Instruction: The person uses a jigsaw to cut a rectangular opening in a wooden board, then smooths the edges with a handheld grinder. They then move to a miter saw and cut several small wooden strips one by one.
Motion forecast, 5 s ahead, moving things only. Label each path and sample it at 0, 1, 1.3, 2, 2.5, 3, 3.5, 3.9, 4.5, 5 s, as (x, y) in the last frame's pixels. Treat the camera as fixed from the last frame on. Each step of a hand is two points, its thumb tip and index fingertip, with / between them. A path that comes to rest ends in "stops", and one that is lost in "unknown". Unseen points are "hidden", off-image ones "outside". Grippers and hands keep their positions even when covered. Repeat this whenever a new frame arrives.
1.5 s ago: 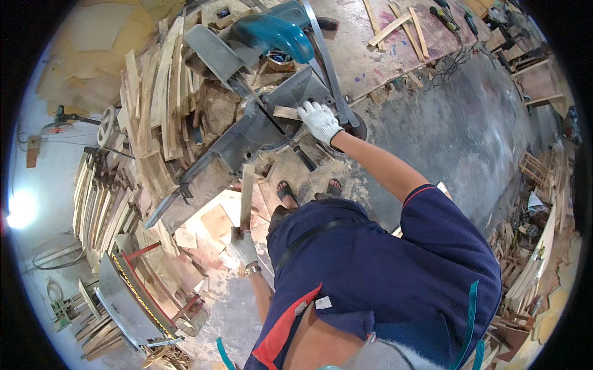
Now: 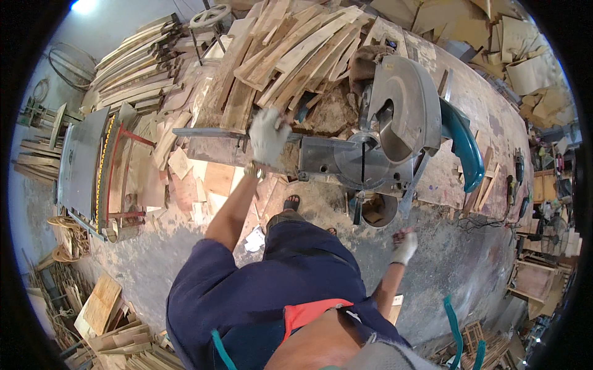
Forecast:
miter saw head with grey guard and teal handle: (422, 116) (422, 116) (422, 116) (422, 116) (422, 116) (426, 114) (407, 140) (397, 153) (409, 140) (420, 115)
long thin wooden strip: hidden (315, 138) (327, 138) (325, 186) (336, 156) (331, 142) (312, 143) (307, 144) (308, 140) (313, 176)
left hand: (289, 120)/(279, 117) (310, 197)/(311, 189) (307, 201)/(304, 196) (303, 178)/(314, 166) (314, 159)/(312, 151) (303, 141)/(293, 138) (302, 146)/(295, 139) (297, 148)/(293, 137) (295, 144)/(287, 138) (292, 195)/(284, 194)
right hand: (408, 230)/(406, 229) (325, 197)/(321, 199) (337, 200)/(337, 202) (380, 239)/(378, 241) (469, 209)/(463, 201) (455, 127)/(457, 110) (426, 194)/(429, 180) (407, 210)/(413, 197) (430, 178)/(434, 167) (402, 158)/(408, 151)

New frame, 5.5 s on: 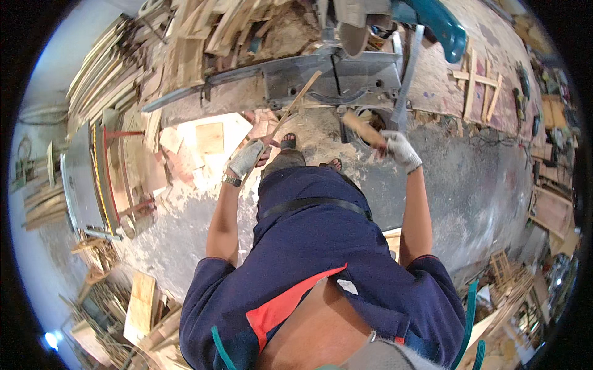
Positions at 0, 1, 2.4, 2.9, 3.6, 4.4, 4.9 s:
long thin wooden strip: (283, 120) (443, 102) (483, 81) stops
long thin wooden strip: hidden hidden hidden outside (225, 79) (255, 52) (376, 126)
left hand: (270, 135)/(279, 148) (297, 124)/(291, 114) (238, 7)/(225, 4) (213, 13)/(209, 15) (251, 104)/(251, 99) (301, 136)/(294, 117) (309, 124)/(296, 119)
right hand: (378, 141)/(375, 140) (461, 112)/(458, 114) (373, 157)/(372, 156) (366, 172)/(364, 174) (306, 124)/(308, 119) (312, 142)/(309, 134) (312, 153)/(312, 139)

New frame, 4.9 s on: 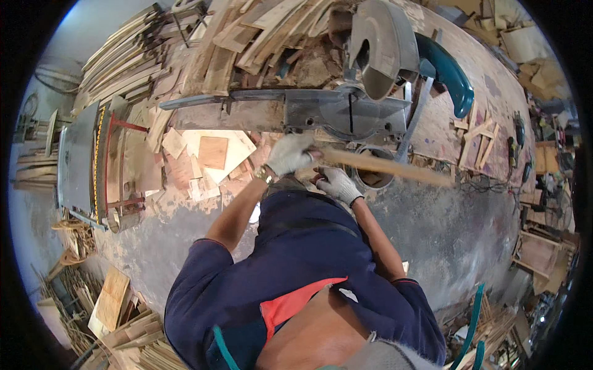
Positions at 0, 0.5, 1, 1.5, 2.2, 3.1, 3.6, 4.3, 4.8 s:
miter saw head with grey guard and teal handle: (403, 54) (403, 54) (401, 49) (400, 66) (382, 110) (403, 54) stops
long thin wooden strip: (380, 165) (321, 104) (305, 102) (303, 103) (299, 105) (288, 153) (274, 157) (356, 181) (477, 126)
short wooden offcut: hidden hidden hidden hidden hidden (371, 107) (369, 140) hidden hidden
left hand: (319, 155)/(307, 148) (275, 109)/(269, 95) (308, 113)/(290, 83) (308, 109)/(296, 91) (299, 111)/(291, 94) (277, 165)/(274, 153) (263, 172)/(259, 164) (332, 187)/(331, 174) (276, 110)/(268, 103)
right hand: (316, 182)/(317, 170) (458, 151)/(456, 144) (445, 67)/(449, 50) (436, 98)/(438, 76) (386, 170)/(402, 147) (419, 83)/(417, 82) (374, 158)/(373, 145) (357, 182)/(348, 184) (450, 164)/(446, 166)

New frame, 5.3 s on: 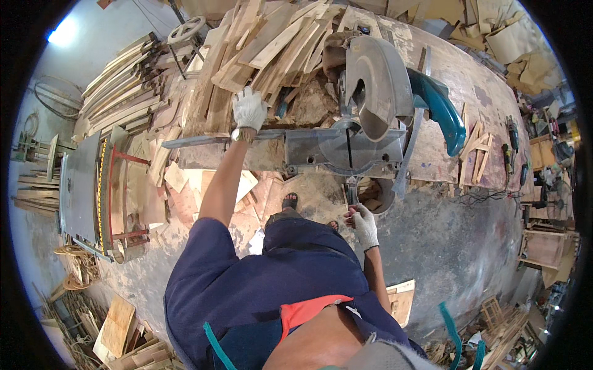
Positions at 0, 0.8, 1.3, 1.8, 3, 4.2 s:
long brown wooden strip: hidden (328, 133) (317, 192) (319, 198) (342, 207) (358, 137)
left hand: (265, 105)/(258, 99) (306, 186)/(296, 181) (297, 193)/(300, 178) (301, 201)/(302, 183) (322, 211)/(314, 194) (414, 135)/(411, 107)
right hand: (352, 208)/(349, 207) (339, 196)/(348, 194) (367, 242)/(370, 237) (377, 236)/(378, 226) (375, 234)/(381, 227) (404, 148)/(405, 141)

